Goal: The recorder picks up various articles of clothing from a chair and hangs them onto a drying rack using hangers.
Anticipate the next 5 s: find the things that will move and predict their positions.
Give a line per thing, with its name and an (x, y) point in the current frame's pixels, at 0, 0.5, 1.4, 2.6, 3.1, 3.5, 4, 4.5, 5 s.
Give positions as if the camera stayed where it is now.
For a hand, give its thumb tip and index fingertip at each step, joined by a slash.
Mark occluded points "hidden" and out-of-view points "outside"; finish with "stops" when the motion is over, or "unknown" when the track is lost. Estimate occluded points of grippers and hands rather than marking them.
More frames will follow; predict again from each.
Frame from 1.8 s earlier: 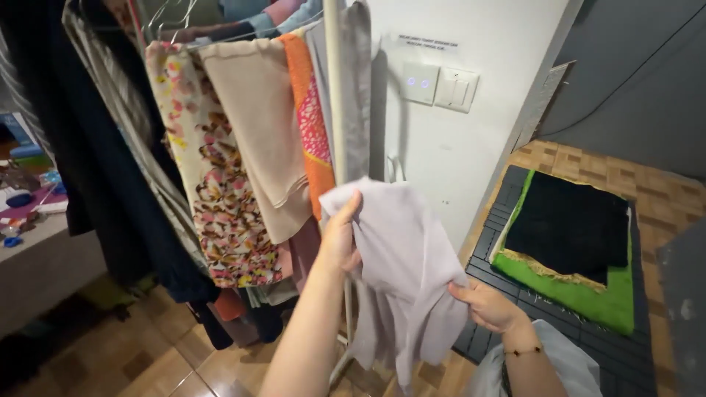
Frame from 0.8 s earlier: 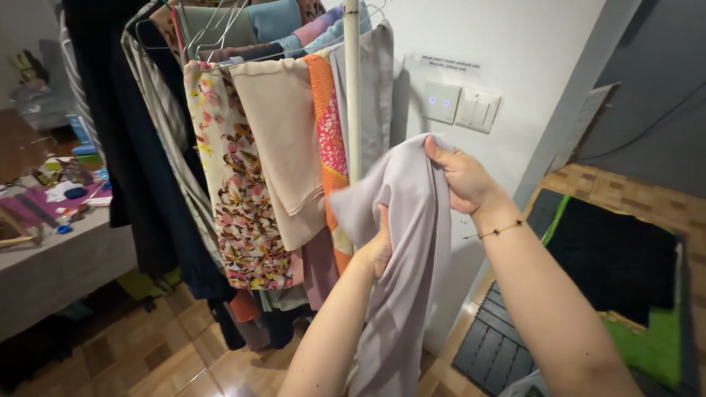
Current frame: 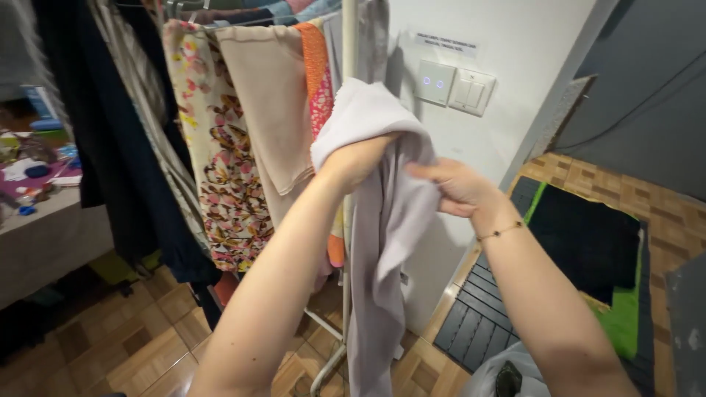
pale lilac scarf: (384, 215) (405, 215) (395, 240) (357, 214) (338, 213) (353, 206) (365, 183) (363, 166) (307, 152)
left hand: (410, 131)/(399, 114) (346, 127)/(357, 120) (329, 118)/(340, 119) (361, 69)/(359, 43) (312, 105)/(323, 97) (335, 58)/(351, 41) (356, 231)/(346, 173) (362, 245)/(369, 242) (301, 181)/(312, 174)
right hand: (419, 169)/(406, 170) (505, 109)/(491, 107) (473, 147)/(458, 147) (367, 67)/(364, 55) (374, 67)/(354, 56) (364, 33)/(331, 34) (370, 72)/(358, 41) outside outside

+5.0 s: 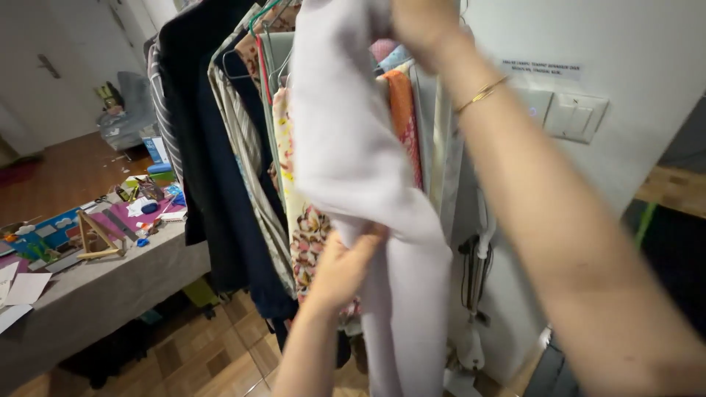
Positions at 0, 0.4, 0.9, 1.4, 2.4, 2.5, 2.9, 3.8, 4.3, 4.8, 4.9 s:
pale lilac scarf: (381, 198) (334, 172) (333, 151) (327, 147) (387, 208) (393, 208) (382, 224) (367, 235) (390, 201) (379, 210) (368, 213)
thin wire hanger: hidden hidden (422, 72) (422, 72) (422, 72) (422, 72) (409, 79) (365, 73) (345, 62) stops
left hand: (377, 231)/(386, 221) (328, 101)/(329, 85) (335, 29)/(334, 22) outside (406, 207)/(399, 205) (408, 201)/(405, 202) (375, 98)/(366, 96) (298, 74)/(306, 85) (357, 118)/(314, 112) (319, 110)/(307, 109) (293, 110)/(280, 110)
right hand: outside (349, 55)/(359, 46) (366, 69)/(368, 60) (389, 123)/(401, 103) (395, 217)/(387, 207) (390, 212)/(382, 205) (387, 216)/(375, 215) (391, 287)/(385, 282) (430, 293)/(427, 292) (380, 101)/(371, 67) (366, 91)/(370, 74)

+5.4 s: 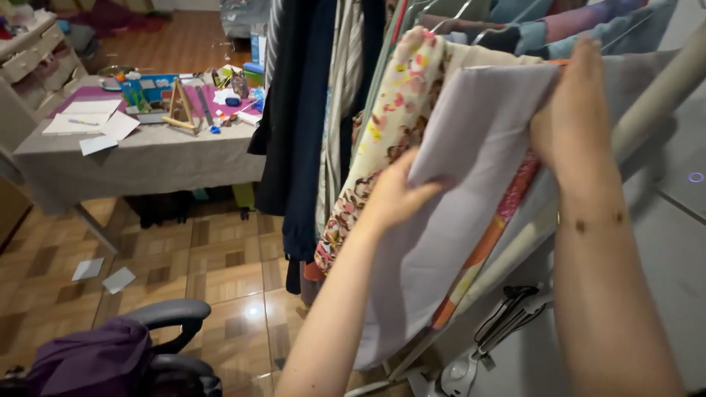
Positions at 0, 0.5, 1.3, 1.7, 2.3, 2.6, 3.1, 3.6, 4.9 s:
pale lilac scarf: (447, 210) (460, 221) (419, 296) stops
left hand: (447, 183)/(436, 154) (404, 288)/(384, 261) outside outside outside outside outside outside outside
right hand: (557, 93)/(583, 47) (457, 262)/(481, 238) outside outside outside outside outside outside outside

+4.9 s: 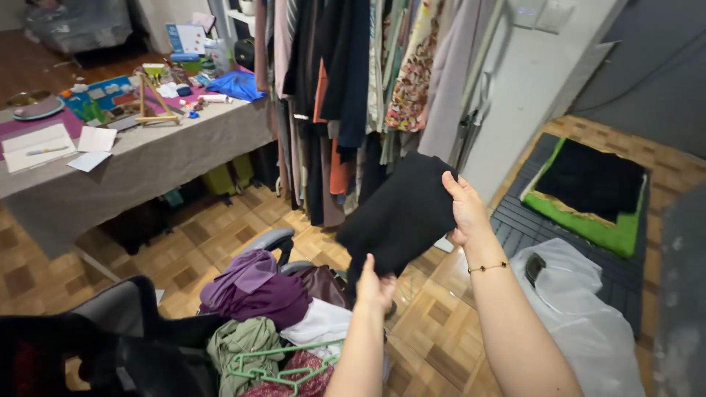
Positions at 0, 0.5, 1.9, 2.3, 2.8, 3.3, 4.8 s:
black cloth: (399, 215) (420, 261) (561, 201) (558, 182) (549, 127) (548, 91) (481, 20)
left hand: (368, 255)/(382, 254) (357, 216)/(366, 195) (579, 150)/(581, 160) (562, 126)/(565, 138) (525, 91)/(549, 114) (571, 21)/(577, 35) outside
right hand: (447, 171)/(432, 170) (466, 240)/(452, 238) (608, 138)/(575, 145) (604, 126)/(559, 138) (579, 89)/(562, 86) (588, 62)/(549, 72) outside

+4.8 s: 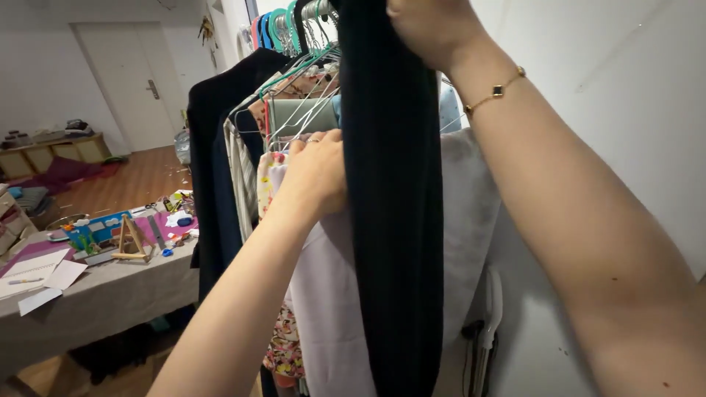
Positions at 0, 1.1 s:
thin wire hanger: (325, 105) (423, 62)
left hand: (341, 180)/(355, 149) (354, 143)/(344, 154)
right hand: (398, 7)/(396, 13) (380, 122)/(386, 119)

